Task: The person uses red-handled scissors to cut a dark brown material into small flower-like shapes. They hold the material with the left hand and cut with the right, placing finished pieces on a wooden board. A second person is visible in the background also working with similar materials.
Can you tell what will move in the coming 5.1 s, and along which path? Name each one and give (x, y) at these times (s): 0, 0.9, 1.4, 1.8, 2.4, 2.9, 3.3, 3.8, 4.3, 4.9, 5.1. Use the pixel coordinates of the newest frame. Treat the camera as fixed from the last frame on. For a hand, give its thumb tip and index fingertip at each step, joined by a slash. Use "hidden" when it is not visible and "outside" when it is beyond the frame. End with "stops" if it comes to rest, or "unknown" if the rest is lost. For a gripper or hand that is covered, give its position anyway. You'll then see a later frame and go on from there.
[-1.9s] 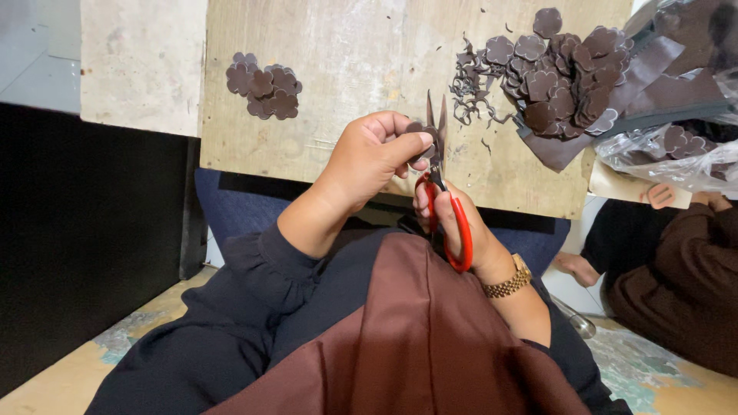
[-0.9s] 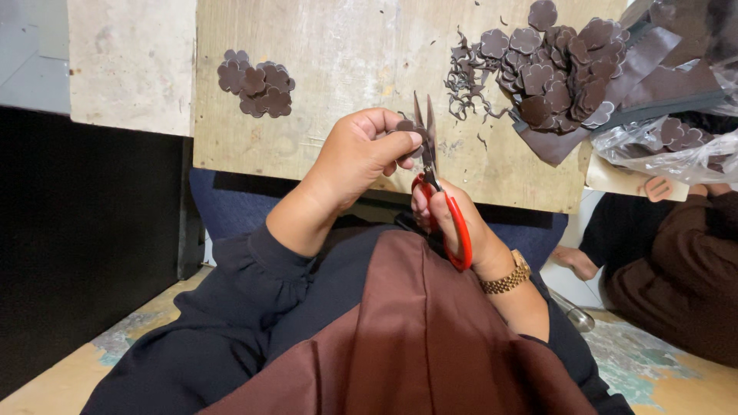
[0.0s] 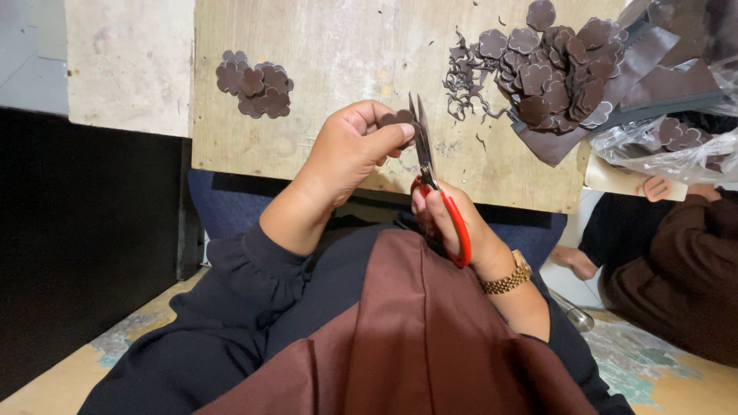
red-handled scissors: (428, 175) (423, 177) (424, 176) (424, 177) (422, 179) (424, 178) (441, 168) (472, 152) (480, 146) (525, 152) (533, 155)
dark brown flower-shaped piece: (398, 127) (399, 132) (402, 131) (398, 127) (397, 130) (399, 128) (405, 119) (381, 108) (261, 85) stops
thin curly brown trimmings: hidden hidden hidden hidden hidden hidden (402, 143) (402, 143) (402, 143) (429, 155) hidden
left hand: (407, 128)/(403, 127) (409, 139)/(402, 123) (410, 136)/(403, 123) (405, 136)/(396, 117) (407, 142)/(396, 118) (407, 137)/(394, 119) (395, 124)/(395, 109) (381, 104)/(379, 98) (274, 86)/(218, 58) (435, 179)/(402, 89) (479, 155)/(446, 67)
right hand: (432, 194)/(419, 211) (426, 200)/(408, 205) (430, 194)/(416, 210) (429, 197)/(417, 213) (426, 205)/(414, 211) (431, 200)/(416, 211) (444, 187)/(422, 191) (468, 164)/(450, 177) (479, 151)/(458, 173) (516, 145)/(494, 162) (523, 143)/(501, 160)

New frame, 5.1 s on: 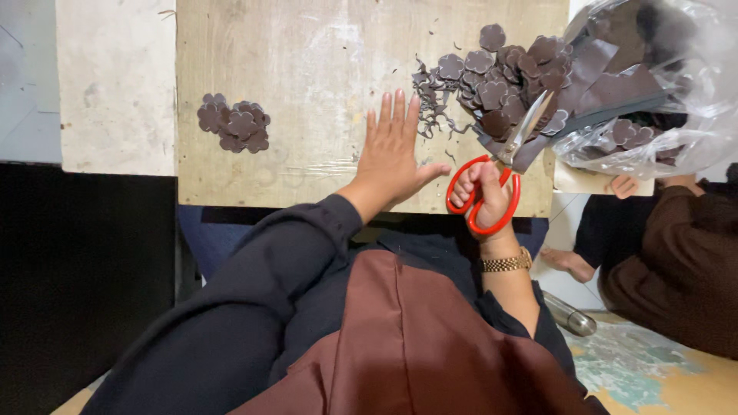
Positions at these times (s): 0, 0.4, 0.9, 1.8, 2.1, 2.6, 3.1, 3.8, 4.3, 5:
red-handled scissors: (503, 164) (503, 160) (502, 160) (503, 124) (542, 148) (499, 172) (478, 137) (428, 154) (414, 164) (418, 164)
dark brown piece with flower outline: (451, 67) (451, 67) (447, 69) (408, 129) (416, 153) (412, 160) (407, 134) (389, 107) (392, 113) (398, 115)
left hand: (453, 168)/(413, 91) (473, 69)/(443, 28) (467, 57)/(459, 48) (379, 141)/(388, 128) (392, 155)/(397, 159) (386, 155)/(391, 146) (396, 139)/(396, 132) (378, 121)/(376, 98) (389, 123)/(379, 122) (395, 125)/(383, 133)
right hand: (493, 154)/(474, 171) (489, 152)/(472, 170) (487, 151)/(471, 169) (426, 138)/(449, 135) (437, 158)/(470, 145) (419, 174)/(452, 162) (416, 161)/(436, 156) (408, 189)/(416, 165) (419, 192)/(391, 178) (422, 183)/(388, 183)

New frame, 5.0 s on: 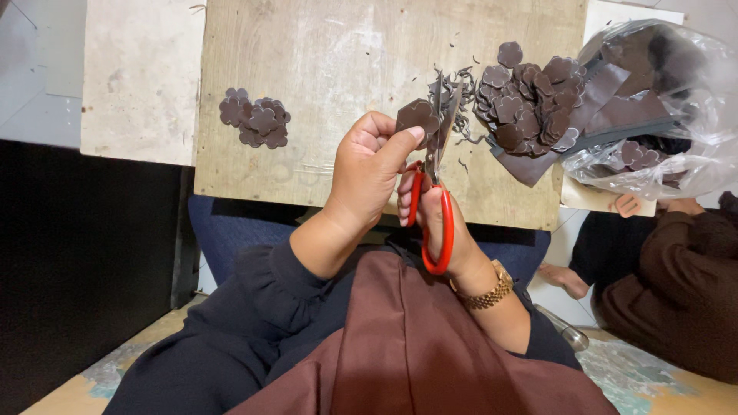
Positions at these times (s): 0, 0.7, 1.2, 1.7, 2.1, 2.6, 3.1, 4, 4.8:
left hand: (414, 131)/(402, 138) (416, 131)/(404, 136) (409, 133)/(402, 134) (405, 128)/(397, 133) (405, 126)/(393, 131) (405, 131)/(390, 129) (403, 132)/(388, 132) (408, 138)/(407, 150) (408, 139)/(406, 150)
right hand: (437, 189)/(401, 187) (434, 188)/(403, 192) (431, 188)/(410, 201) (428, 192)/(413, 205) (429, 193)/(414, 208) (428, 198)/(406, 208) (427, 198)/(408, 210) (428, 202)/(402, 206) (431, 205)/(412, 212)

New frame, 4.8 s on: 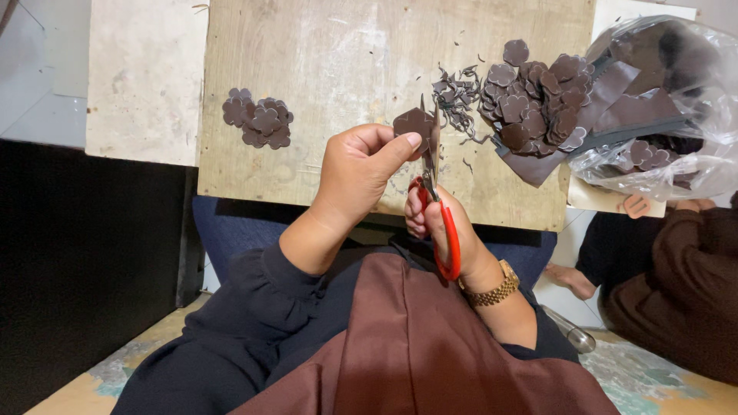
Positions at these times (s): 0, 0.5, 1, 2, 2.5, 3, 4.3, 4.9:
dark brown piece with flower outline: (414, 130) (410, 132) (408, 130) (411, 137) (410, 136) (411, 136) (414, 148) (412, 143)
right hand: (435, 206)/(415, 213) (429, 211)/(407, 213) (429, 206)/(412, 215) (426, 211)/(406, 213) (428, 211)/(405, 211) (425, 209)/(402, 211) (440, 220)/(402, 216) (443, 219)/(397, 200)

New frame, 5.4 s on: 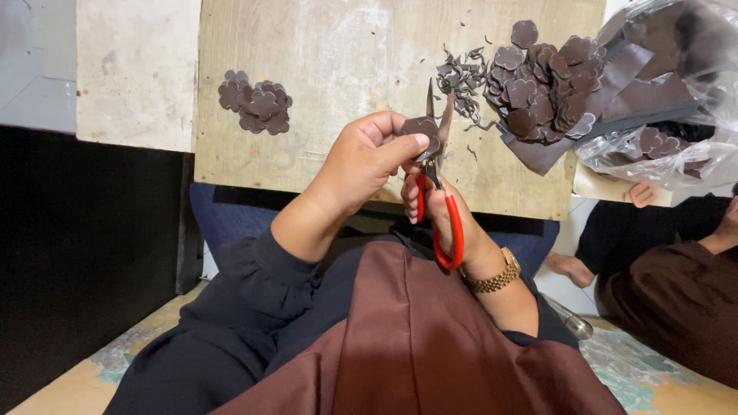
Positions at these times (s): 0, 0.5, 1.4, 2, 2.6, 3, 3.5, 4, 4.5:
dark brown piece with flower outline: (420, 137) (420, 135) (408, 132) (401, 126) (398, 123) (397, 121) (402, 127) (400, 127) (404, 115)
left hand: (421, 139)/(422, 142) (421, 136)/(423, 139) (408, 131)/(410, 132) (402, 122)/(404, 129) (398, 119)/(405, 128) (398, 116)/(402, 125) (406, 126)/(409, 132) (403, 125)/(407, 129) (405, 123)/(405, 125)
right hand: (440, 190)/(403, 176) (438, 188)/(414, 195) (433, 188)/(419, 203) (430, 185)/(421, 206) (425, 188)/(416, 207) (423, 187)/(413, 203) stops

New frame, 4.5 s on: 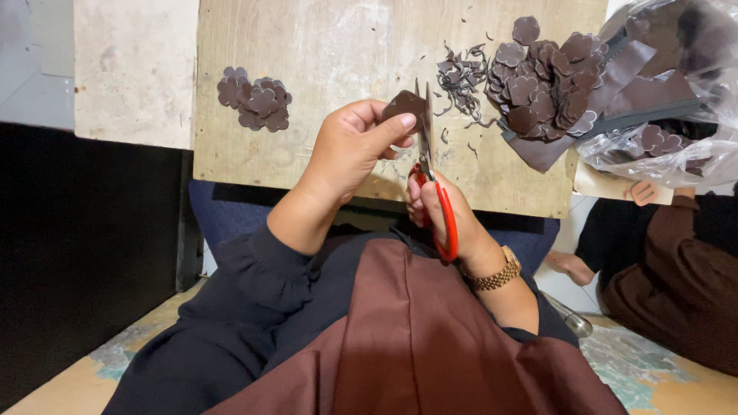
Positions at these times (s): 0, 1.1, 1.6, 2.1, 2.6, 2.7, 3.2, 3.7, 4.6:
left hand: (406, 120)/(406, 122) (409, 123)/(405, 126) (404, 123)/(399, 119) (409, 128)/(402, 120) (411, 127)/(401, 121) (410, 128)/(401, 121) (411, 135)/(402, 127) (410, 132)/(403, 125) (408, 127)/(402, 123)
right hand: (427, 184)/(417, 199) (429, 185)/(419, 199) (427, 189)/(415, 204) (425, 192)/(410, 201) (428, 191)/(413, 201) (427, 190)/(413, 200) (424, 196)/(398, 192) (428, 191)/(410, 199) (428, 195)/(400, 200)

